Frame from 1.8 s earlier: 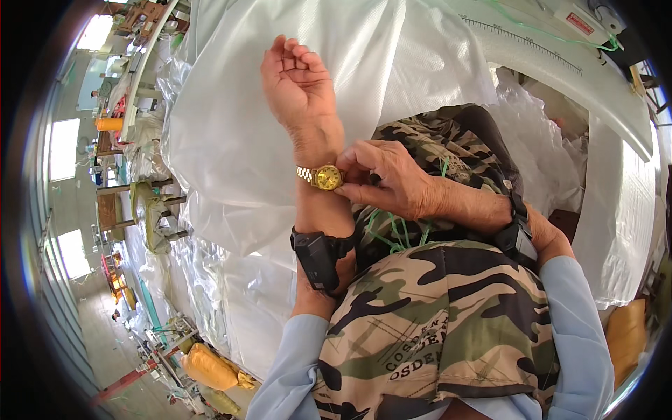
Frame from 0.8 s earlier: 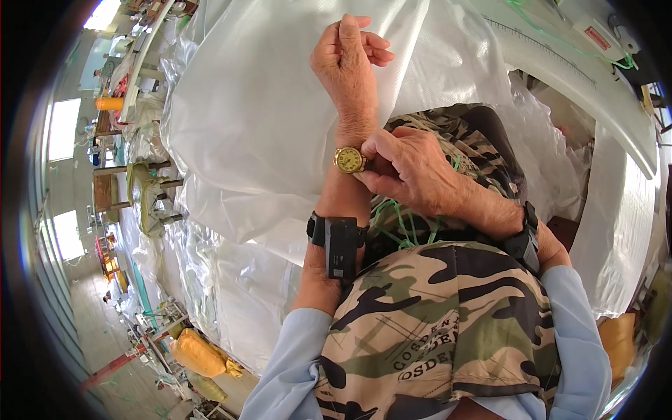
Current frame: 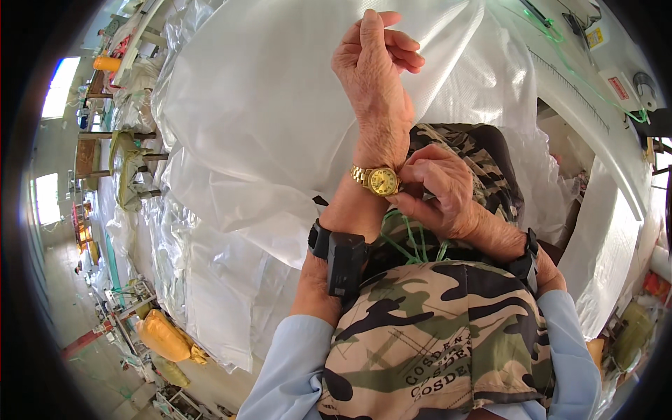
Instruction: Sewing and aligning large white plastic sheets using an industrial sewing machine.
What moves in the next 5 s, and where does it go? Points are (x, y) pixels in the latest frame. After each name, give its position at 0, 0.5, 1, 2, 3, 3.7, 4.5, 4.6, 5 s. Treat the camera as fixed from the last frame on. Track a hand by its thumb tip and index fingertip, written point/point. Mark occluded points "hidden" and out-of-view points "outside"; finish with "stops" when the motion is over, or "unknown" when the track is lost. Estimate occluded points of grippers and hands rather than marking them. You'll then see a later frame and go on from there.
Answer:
large white plastic sheet: (273, 115) (273, 115) (273, 115) (273, 115) (330, 41) (337, 36) (330, 33) (331, 33) (355, 33)
left hand: (372, 12)/(400, 22) (373, 8)/(399, 19) (372, 11)/(396, 21) (380, 17)/(401, 26) (276, 171)/(273, 164) (261, 148)/(254, 144) (246, 110)/(245, 115) (254, 99)/(252, 108) (313, 118)/(294, 127)
right hand: (390, 199)/(404, 181) (389, 200)/(404, 182) (388, 202)/(403, 183) (387, 199)/(403, 185) (430, 86)/(414, 82) (357, 237)/(342, 226) (448, 16)/(456, 12) (431, 16)/(435, 13) (395, 169)/(392, 180)

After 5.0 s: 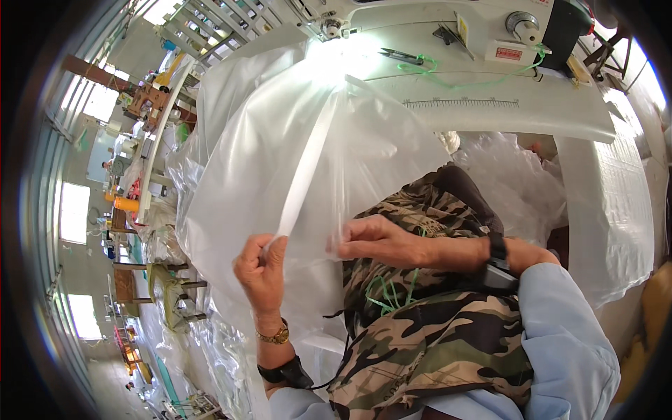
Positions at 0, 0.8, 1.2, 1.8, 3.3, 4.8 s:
large white plastic sheet: (284, 178) (289, 204) (287, 209) (296, 196) (261, 209) (264, 206)
left hand: (283, 236)/(276, 243) (344, 255)/(337, 240) (353, 252)/(343, 243) (339, 256)/(347, 258) (359, 236)/(359, 190) (348, 202)/(346, 212)
right hand: (340, 248)/(343, 255) (380, 264)/(374, 260) (370, 278)/(367, 274) (359, 289)/(356, 281) (361, 197)/(352, 187) (356, 189)/(348, 187)

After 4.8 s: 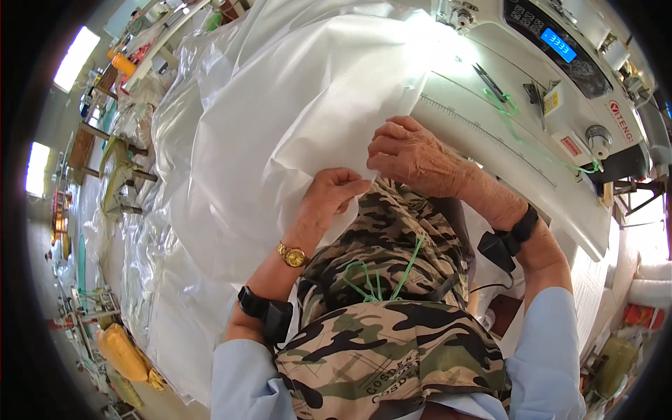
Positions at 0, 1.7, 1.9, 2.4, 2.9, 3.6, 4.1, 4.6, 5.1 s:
large white plastic sheet: (284, 136) (290, 134) (294, 122) (306, 87) (292, 81) (325, 68) (333, 52) (320, 50) (344, 66)
left hand: (367, 178)/(359, 187) (381, 176)/(388, 170) (386, 177)/(387, 177) (385, 140)/(379, 142) (415, 88)/(416, 90) (411, 91)/(409, 88) (416, 73)/(415, 72) (417, 63)/(414, 59) outside
right hand: (386, 172)/(380, 166) (412, 94)/(420, 78) (414, 86)/(427, 70) (412, 91)/(430, 66) (422, 86)/(430, 66) (433, 72)/(428, 69) (432, 75)/(428, 70) (429, 71)/(423, 59) (437, 78)/(438, 72)

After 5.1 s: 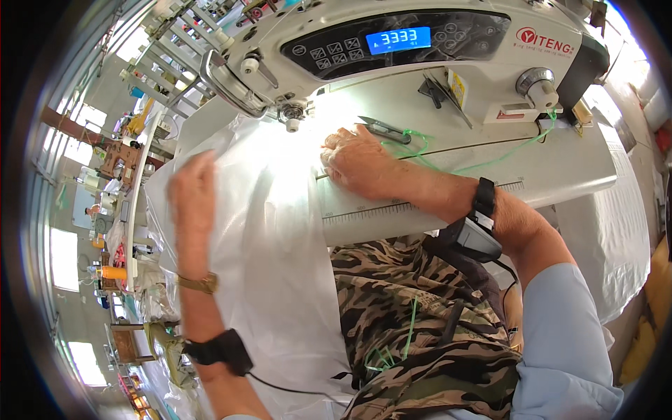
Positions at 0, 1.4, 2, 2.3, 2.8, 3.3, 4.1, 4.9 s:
large white plastic sheet: (252, 236) (257, 287) (239, 270) (227, 288) (165, 316) (165, 327) (182, 324) (278, 293)
left hand: (212, 163)/(210, 154) (176, 289)/(143, 275) (340, 347)/(318, 334) (227, 410)/(221, 419) unknown
right hand: (332, 169)/(330, 160) (361, 282)/(363, 268) (201, 327)/(225, 342) (302, 314)/(306, 302) (262, 312)/(272, 277) (274, 287)/(280, 278) (281, 306)/(282, 294) (366, 324)/(357, 323)

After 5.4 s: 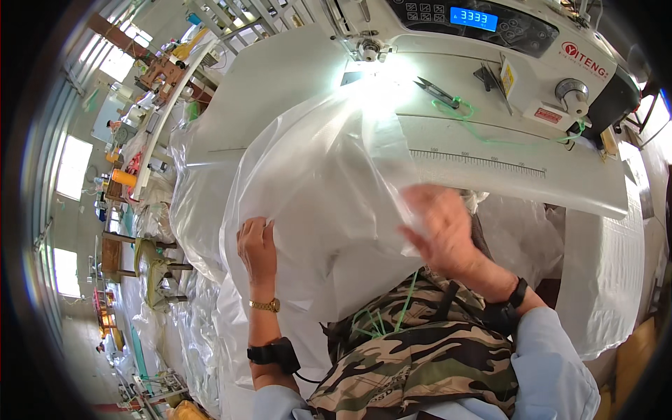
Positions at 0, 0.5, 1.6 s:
large white plastic sheet: (310, 199) (304, 204) (307, 215)
left hand: (272, 225)/(265, 219) (244, 231)/(250, 233) (281, 203)/(273, 218)
right hand: (404, 229)/(405, 195) (356, 227)/(353, 212) (339, 222)/(337, 207)

